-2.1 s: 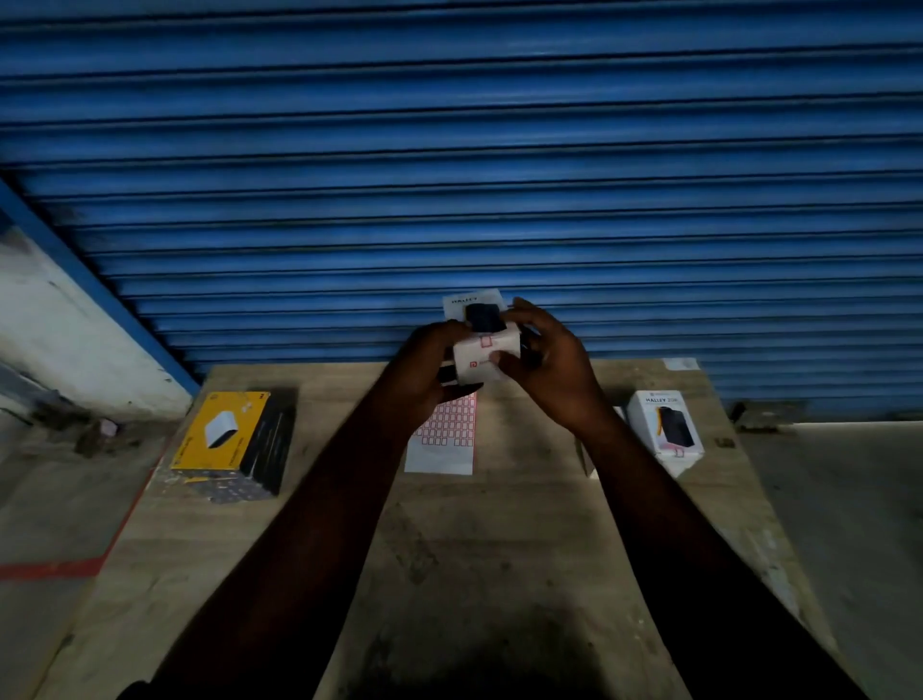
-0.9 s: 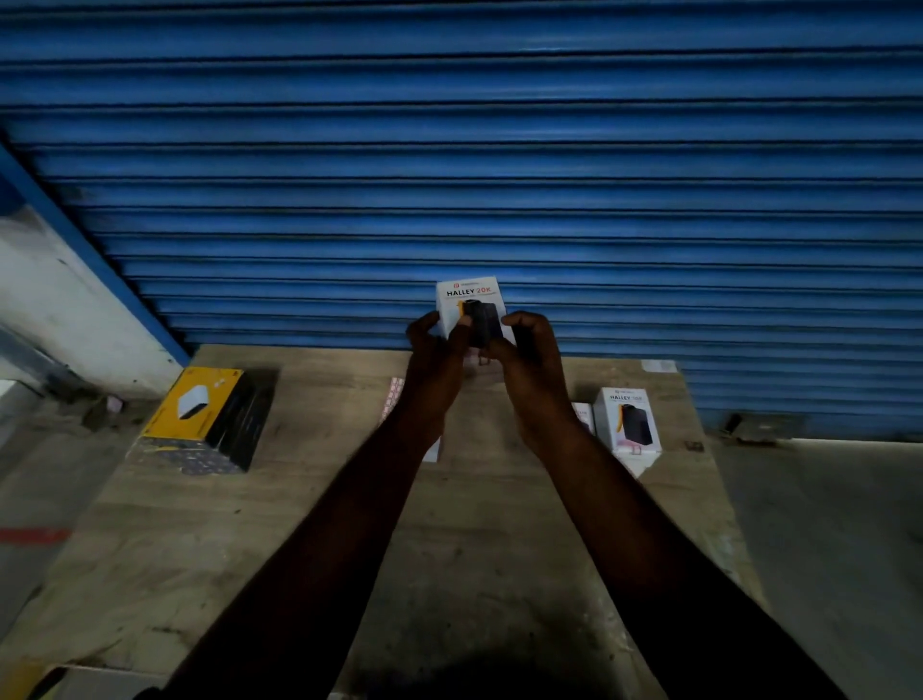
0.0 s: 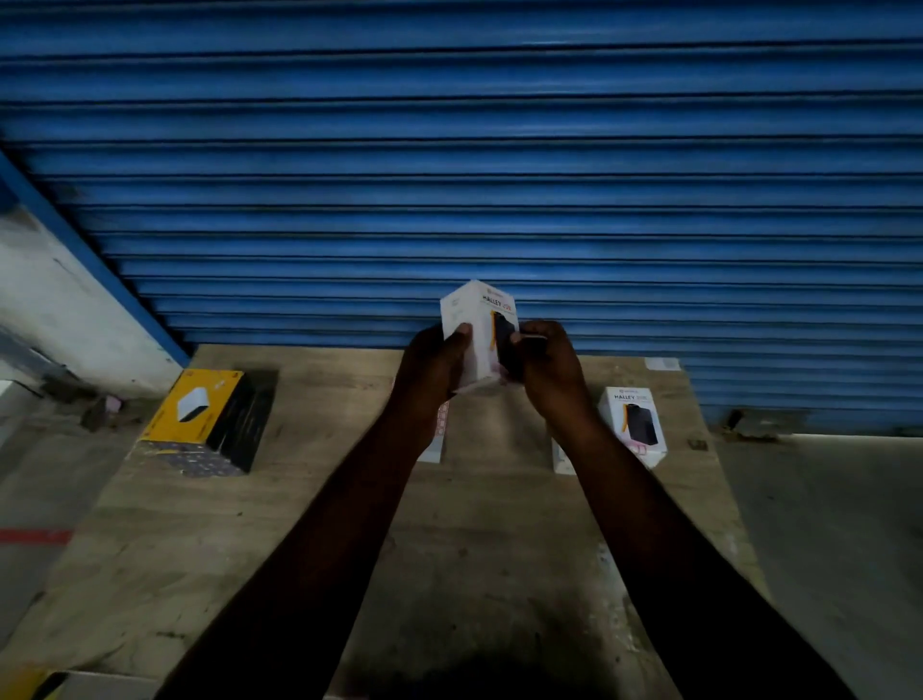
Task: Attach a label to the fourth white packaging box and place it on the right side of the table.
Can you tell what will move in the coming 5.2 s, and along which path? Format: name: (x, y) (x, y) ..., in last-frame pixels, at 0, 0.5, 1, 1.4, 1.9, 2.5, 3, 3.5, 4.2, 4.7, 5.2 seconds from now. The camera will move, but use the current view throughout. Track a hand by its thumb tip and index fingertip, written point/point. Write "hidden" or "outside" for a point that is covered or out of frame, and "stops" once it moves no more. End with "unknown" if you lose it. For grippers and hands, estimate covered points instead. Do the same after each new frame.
white packaging box: (480, 332) (437, 335) (403, 347) (399, 350) (413, 348) (418, 349) (423, 348) (425, 350) (433, 359) (439, 362) (431, 352)
left hand: (468, 331)/(471, 327) (427, 324)/(406, 307) (399, 341)/(383, 299) (400, 347)/(385, 303) (411, 338)/(400, 317) (416, 329)/(406, 296) (423, 327)/(411, 297) (423, 334)/(411, 306) (438, 353)/(419, 314) (439, 350)/(422, 312) (424, 333)/(408, 297)
right hand: (505, 329)/(513, 332) (448, 334)/(435, 329) (412, 328)/(413, 295) (410, 320)/(412, 307) (444, 304)/(435, 298) (428, 306)/(421, 290) (426, 299)/(422, 286) (434, 310)/(434, 295) (439, 313)/(435, 325) (448, 304)/(449, 319) (436, 318)/(465, 290)

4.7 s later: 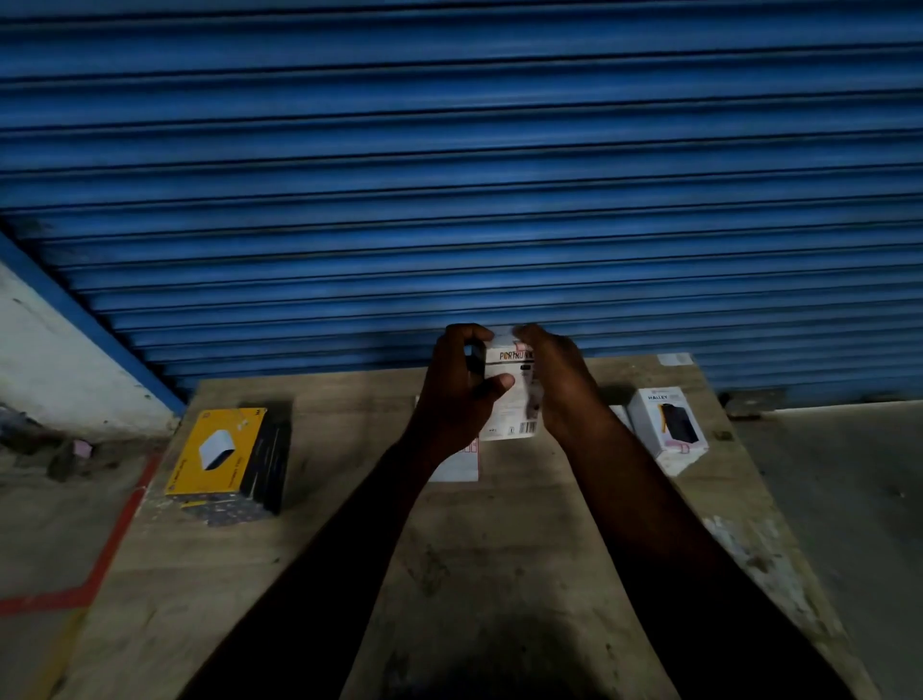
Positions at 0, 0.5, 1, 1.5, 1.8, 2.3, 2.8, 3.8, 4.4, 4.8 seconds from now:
white packaging box: (508, 387) (502, 378) (492, 372) (488, 365) (482, 356) (495, 364) (493, 358) (506, 366) (569, 400) (612, 414)
left hand: (508, 375)/(487, 337) (494, 359)/(472, 323) (487, 342)/(469, 322) (478, 343)/(452, 308) (469, 345)/(469, 320) (509, 381)/(475, 323) (486, 359)/(447, 295) (476, 364)/(467, 341) (561, 391)/(537, 384) (601, 404)/(586, 402)
right hand: (514, 328)/(509, 341) (506, 343)/(527, 312) (499, 355)/(511, 321) (499, 370)/(513, 320) (495, 370)/(509, 317) (514, 324)/(518, 323) (506, 335)/(519, 298) (479, 369)/(513, 336) (589, 388)/(596, 398) (623, 405)/(634, 400)

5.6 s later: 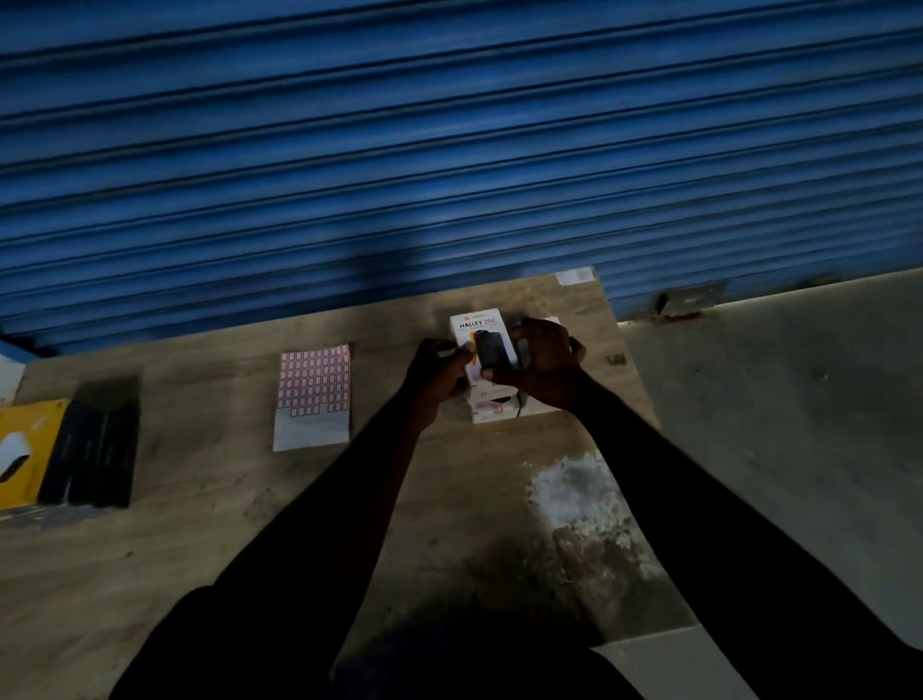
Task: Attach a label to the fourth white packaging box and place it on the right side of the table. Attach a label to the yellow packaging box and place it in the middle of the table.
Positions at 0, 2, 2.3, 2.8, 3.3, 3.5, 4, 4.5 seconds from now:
white packaging box: (486, 354) (506, 357) stops
yellow packaging box: (20, 455) (20, 455) (20, 455) (29, 453) (62, 413) (101, 385) (233, 331) (277, 346)
left hand: (473, 344)/(458, 345) (164, 460)/(180, 450) outside/(1, 489) outside (4, 430)/(26, 450) (49, 400)/(53, 388) (175, 344)/(166, 295) (207, 301)/(206, 277)
right hand: (478, 373)/(510, 337) (229, 453)/(223, 449) (75, 498)/(74, 478) (23, 518)/(42, 470) (36, 454)/(61, 410) (69, 419)/(82, 377) (223, 337)/(238, 307) (257, 285)/(259, 264)

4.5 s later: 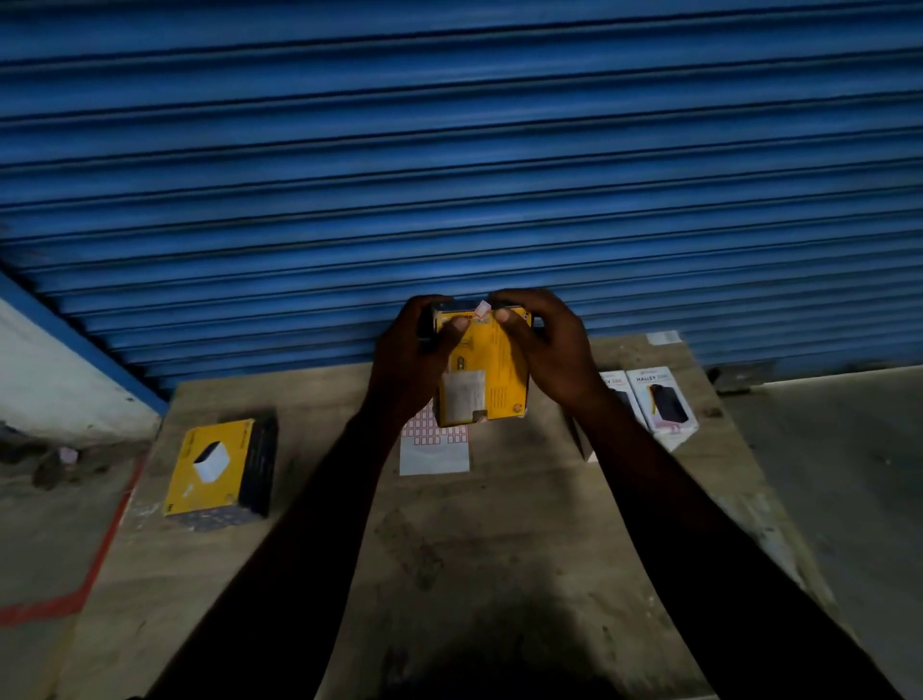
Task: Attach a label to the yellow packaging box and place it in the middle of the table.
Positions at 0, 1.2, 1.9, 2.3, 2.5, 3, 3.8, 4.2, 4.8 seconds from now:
yellow packaging box: (482, 364) (399, 392) (402, 394) (405, 394) (406, 393) (413, 389) (429, 394) (423, 388) (424, 381)
left hand: (460, 319)/(447, 303) (374, 327)/(373, 307) (382, 332)/(380, 311) (385, 331)/(383, 308) (386, 329)/(383, 307) (398, 335)/(396, 310) (402, 341)/(408, 333) (387, 336)/(395, 327) (401, 337)/(394, 313)
right hand: (502, 309)/(496, 295) (416, 325)/(404, 330) (416, 342)/(413, 333) (423, 335)/(418, 330) (417, 336)/(417, 330) (425, 346)/(429, 337) (439, 331)/(440, 308) (448, 310)/(446, 301) (418, 330)/(451, 297)

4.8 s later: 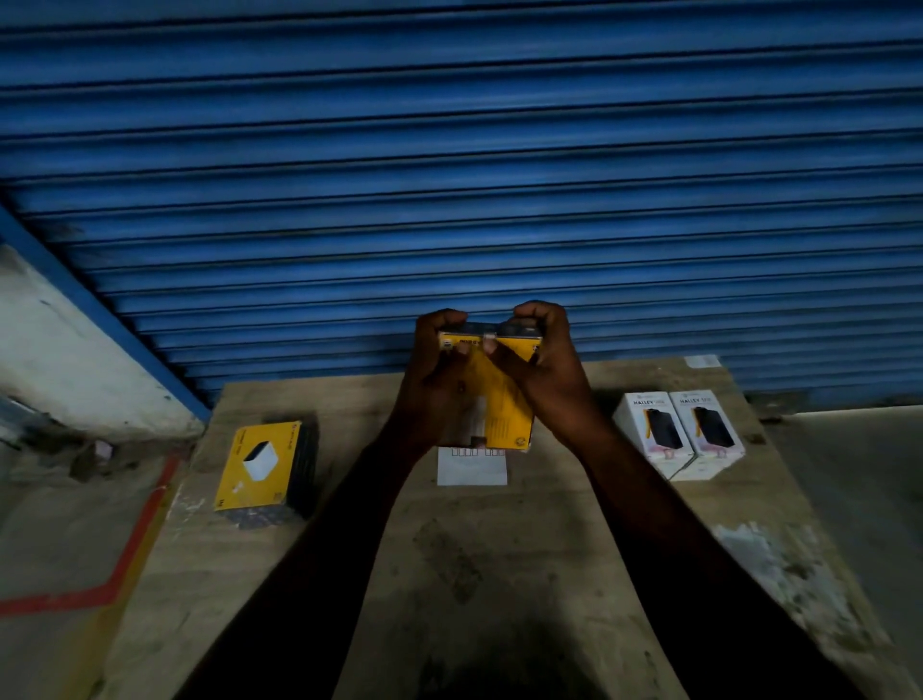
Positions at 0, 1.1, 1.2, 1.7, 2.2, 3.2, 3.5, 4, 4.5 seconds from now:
yellow packaging box: (487, 390) (492, 353) (489, 356) (501, 367) (479, 335) (488, 346) (481, 326) (478, 313) (476, 319)
left hand: (471, 346)/(463, 323) (502, 339)/(471, 314) (493, 337)/(467, 316) (494, 359)/(474, 325) (448, 333)/(460, 320) (477, 356)/(471, 319) (469, 353)/(456, 312) stops
right hand: (486, 341)/(517, 310) (534, 320)/(523, 325) (524, 326)/(520, 321) (519, 332)/(542, 299) (514, 364)/(519, 311) (497, 369)/(502, 328) (495, 363)/(498, 332) (491, 357)/(495, 336) (490, 361)/(497, 343)

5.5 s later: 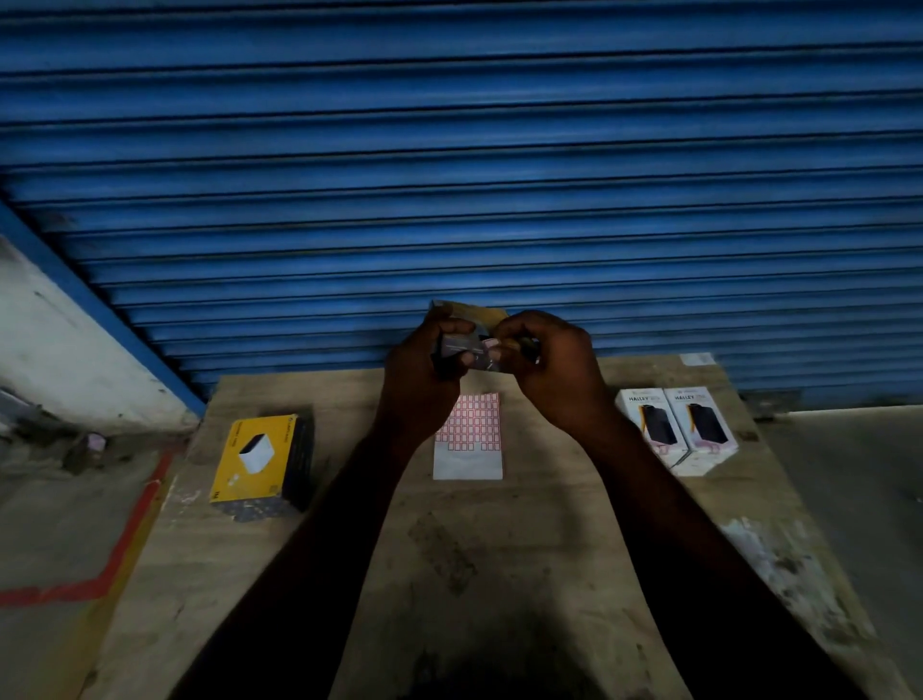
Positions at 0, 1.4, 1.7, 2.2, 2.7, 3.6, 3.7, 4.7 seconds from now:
yellow packaging box: (472, 333) (483, 360) (484, 362) (484, 359) (476, 351) (489, 316) (489, 314) (478, 297)
left hand: (469, 352)/(465, 323) (472, 364)/(474, 340) (473, 368)/(481, 341) (475, 368)/(477, 346) (472, 366)/(475, 339) (467, 340)/(466, 316) (469, 339)/(469, 315) (471, 330)/(435, 305)
right hand: (499, 347)/(495, 335) (507, 365)/(501, 364) (514, 368)/(503, 366) (510, 366)/(501, 360) (499, 360)/(498, 350) (491, 342)/(520, 302) (495, 347)/(522, 306) (475, 353)/(509, 314)

